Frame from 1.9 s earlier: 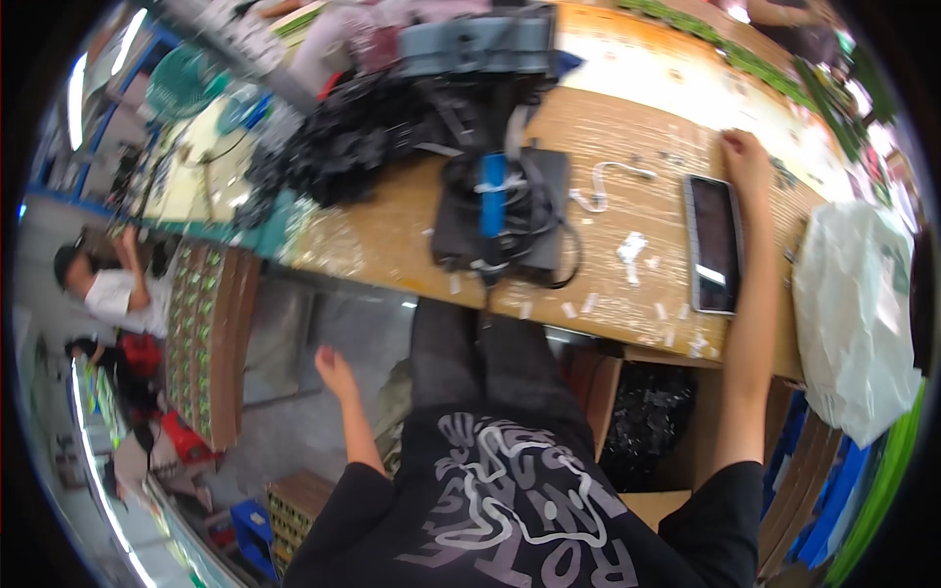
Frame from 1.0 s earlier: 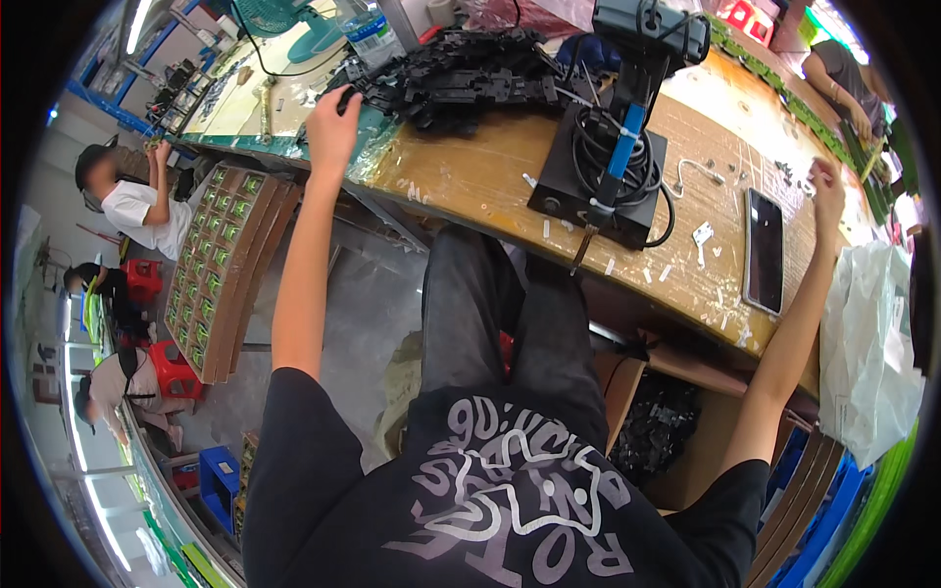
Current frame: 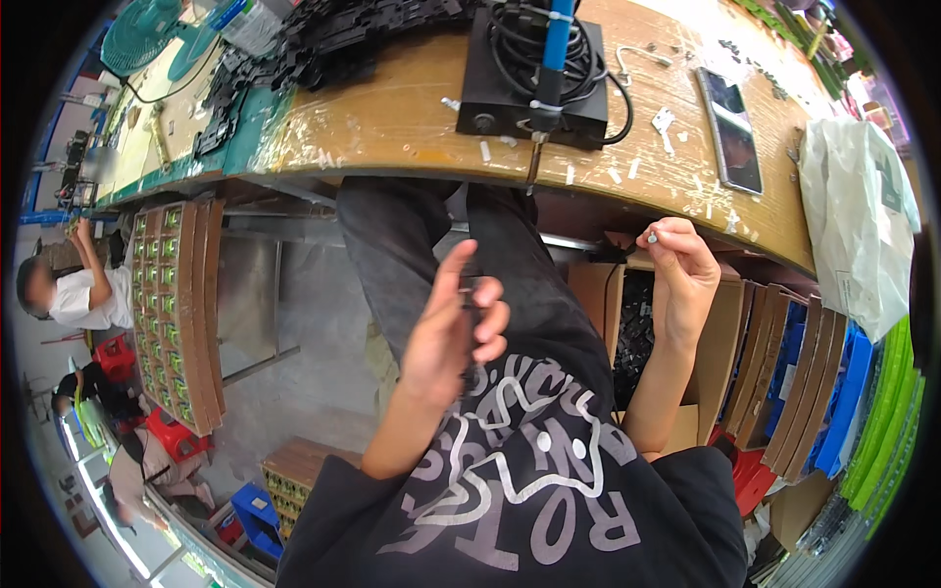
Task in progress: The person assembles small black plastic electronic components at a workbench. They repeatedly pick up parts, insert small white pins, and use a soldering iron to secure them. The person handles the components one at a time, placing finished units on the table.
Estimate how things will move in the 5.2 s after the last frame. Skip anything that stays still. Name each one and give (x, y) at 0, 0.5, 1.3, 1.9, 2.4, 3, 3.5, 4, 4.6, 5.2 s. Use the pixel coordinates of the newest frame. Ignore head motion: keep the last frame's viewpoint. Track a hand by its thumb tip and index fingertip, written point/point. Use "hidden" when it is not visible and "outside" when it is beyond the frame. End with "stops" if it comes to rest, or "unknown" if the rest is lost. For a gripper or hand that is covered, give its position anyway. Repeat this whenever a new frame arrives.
black plastic toy car chassis: (469, 320) (563, 326) (606, 249) (541, 276) (489, 337) (521, 324) (524, 275) stops
small silver-white pin: (651, 237) (615, 282) (669, 242) (613, 256) (577, 298) (548, 267) (529, 209) (533, 202) stops
left hand: (456, 288)/(471, 247) (571, 310)/(623, 298) (616, 269)/(524, 194) (538, 316)/(473, 228) (507, 302)/(515, 262) (538, 288)/(537, 278) (526, 231)/(519, 223) (532, 225)/(524, 219) (534, 225)/(525, 221) (531, 217)/(528, 211)
right hand: (654, 245)/(659, 237) (619, 287)/(630, 257) (668, 251)/(689, 223) (618, 264)/(639, 226) (573, 305)/(579, 281) (572, 302)/(579, 288) (557, 275)/(549, 248) (550, 290)/(545, 263) stops

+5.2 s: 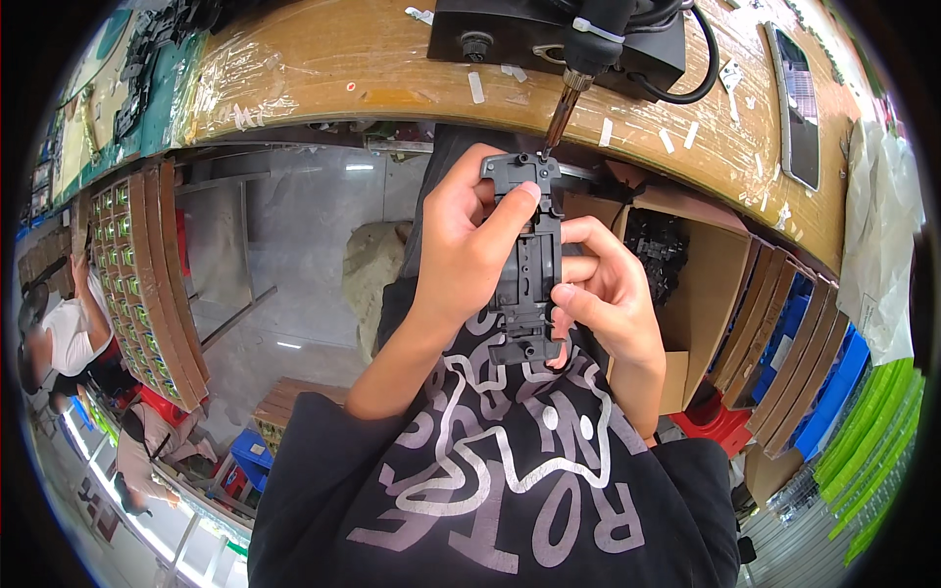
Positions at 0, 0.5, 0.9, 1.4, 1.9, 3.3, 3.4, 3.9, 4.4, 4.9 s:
left hand: (533, 187)/(528, 174) (531, 181)/(528, 170) (528, 177)/(526, 166) (528, 172)/(526, 161) (528, 170)/(529, 154) (523, 174)/(521, 167) (526, 173)/(523, 166) (529, 174)/(523, 166) (533, 185)/(528, 173) (528, 203)/(534, 186)
right hand: (555, 286)/(548, 242) (546, 299)/(543, 230) (547, 299)/(543, 231) (545, 294)/(541, 226) (547, 292)/(544, 220) (545, 289)/(538, 223) (548, 290)/(540, 223) (547, 289)/(541, 221) (547, 299)/(543, 230) (543, 303)/(541, 240)

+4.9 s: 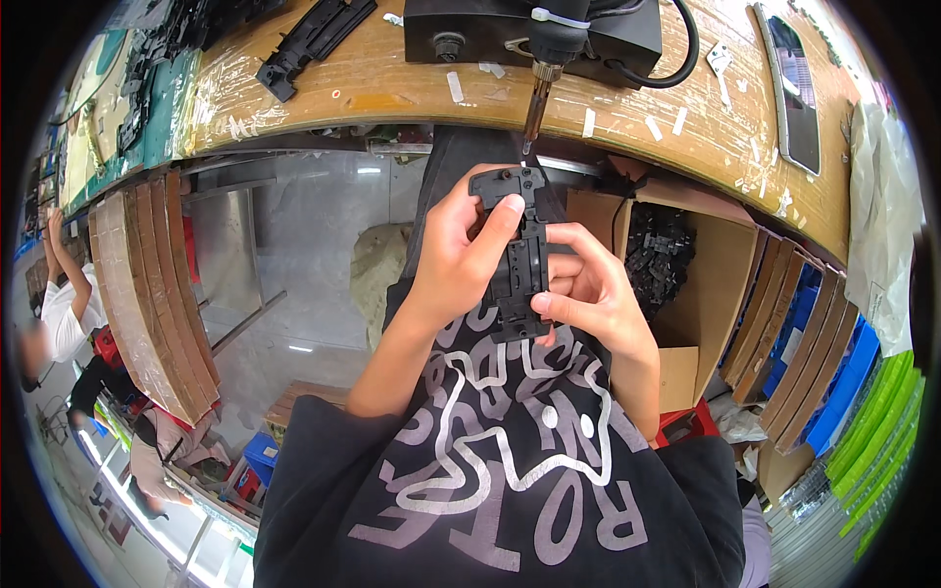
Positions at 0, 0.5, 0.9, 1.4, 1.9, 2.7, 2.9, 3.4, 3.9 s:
black plastic toy car chassis: (516, 254) (527, 252) (669, 255) hidden hidden hidden hidden hidden hidden
black plastic toy car chassis: (315, 41) (315, 41) (315, 41) (330, 20) (281, 63) (341, 224) (417, 317) (519, 350) (525, 366)
small silver-white pin: hidden hidden hidden hidden hidden hidden (698, 241) (611, 304) (613, 311)
left hand: (516, 199)/(523, 182) (524, 213)/(522, 195) (308, 114)/(282, 98) (334, 46)/(303, 3) (273, 88)/(238, 66) (391, 223)/(348, 189) (493, 302)/(480, 274) (521, 322)/(555, 379) (542, 336)/(561, 390)
right hand: (537, 299)/(534, 237) (548, 286)/(547, 241) (674, 266)/(687, 261) (785, 268)/(794, 265) (791, 10)/(793, 3) (856, 141)/(860, 128) (697, 252)/(728, 225) (620, 313)/(632, 293) (618, 316)/(635, 300)

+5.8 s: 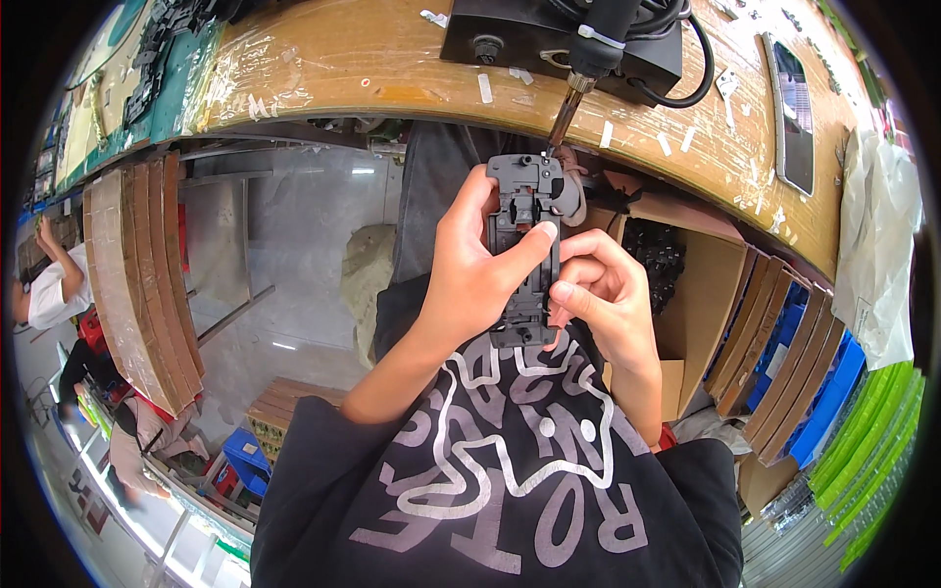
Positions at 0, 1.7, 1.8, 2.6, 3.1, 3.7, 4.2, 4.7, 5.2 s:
small silver-white pin: (543, 156) (543, 144) (544, 144) (543, 145) (538, 148) (542, 152) (531, 172) (535, 182) hidden
left hand: (549, 227)/(538, 183) (551, 214)/(538, 176) (552, 214)/(539, 175) (551, 218)/(537, 180) (547, 220)/(535, 179) (548, 226)/(536, 185) (539, 230)/(533, 198) (547, 230)/(540, 204) (219, 115)/(213, 102)

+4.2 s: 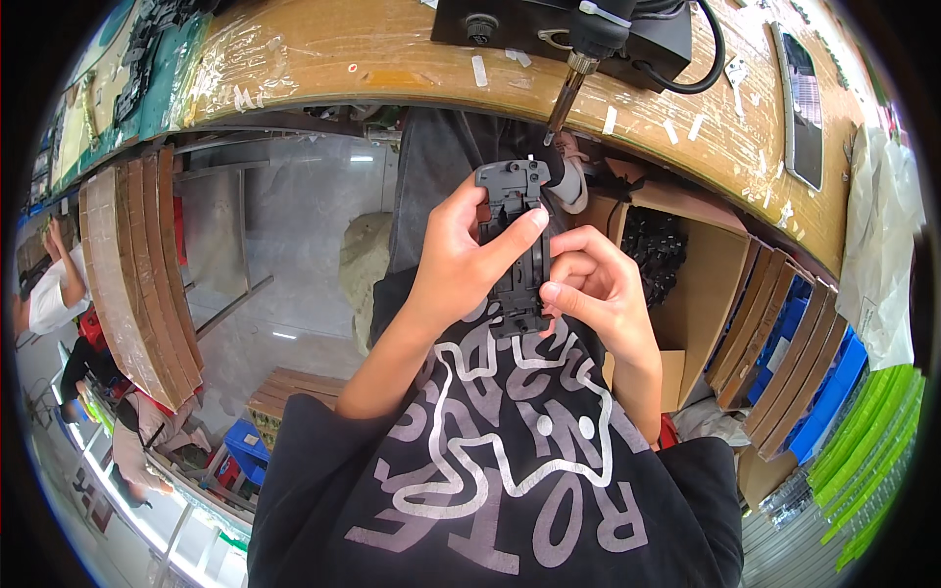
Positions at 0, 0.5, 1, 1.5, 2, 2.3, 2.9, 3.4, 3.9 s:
black plastic toy car chassis: hidden hidden hidden hidden (151, 7) (141, 27) (208, 129) (528, 329) (485, 295)
left hand: (539, 220)/(533, 186) (548, 219)/(541, 192) (206, 108)/(200, 95) (167, 15)/(172, 23) (139, 21)/(131, 32) (123, 46)/(115, 58) (152, 142)/(167, 107) (498, 271)/(603, 299) (519, 401)/(495, 172)
right hand: (548, 288)/(553, 256) (567, 279)/(560, 258) (684, 264)/(674, 262) (774, 281)/(774, 279) (819, 55)/(823, 44) (793, 11)/(788, 4) unknown

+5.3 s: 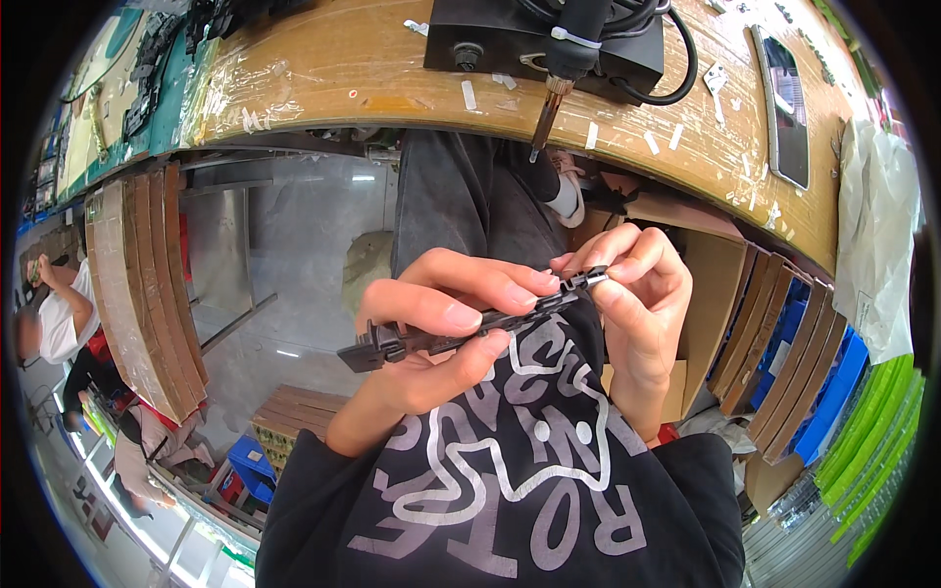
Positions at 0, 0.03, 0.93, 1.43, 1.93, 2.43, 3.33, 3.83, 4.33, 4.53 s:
black plastic toy car chassis: (473, 323) (473, 324) (511, 270) (517, 259) (520, 257) (522, 262) (521, 248) (519, 252) (520, 244) (533, 243)
small silver-white pin: (595, 279) (595, 280) (520, 182) (528, 163) (530, 159) (529, 163) (527, 149) (526, 155) (529, 146) hidden
left hand: (503, 337)/(456, 307) (503, 338)/(455, 306) (510, 216)/(513, 207) (518, 195)/(520, 186) (518, 193)/(518, 180) (519, 200)/(520, 187) (520, 183)/(521, 170) (518, 189)/(519, 176) (521, 177)/(521, 165) (505, 196)/(499, 193)
right hand: (591, 286)/(617, 279) (591, 287)/(616, 280) (556, 254)/(549, 236) (543, 257)/(551, 256) (547, 253)/(553, 251) (549, 258)/(555, 255) (547, 243)/(556, 242) (549, 247)/(553, 248) (546, 238)/(556, 238) (560, 244)/(571, 244)

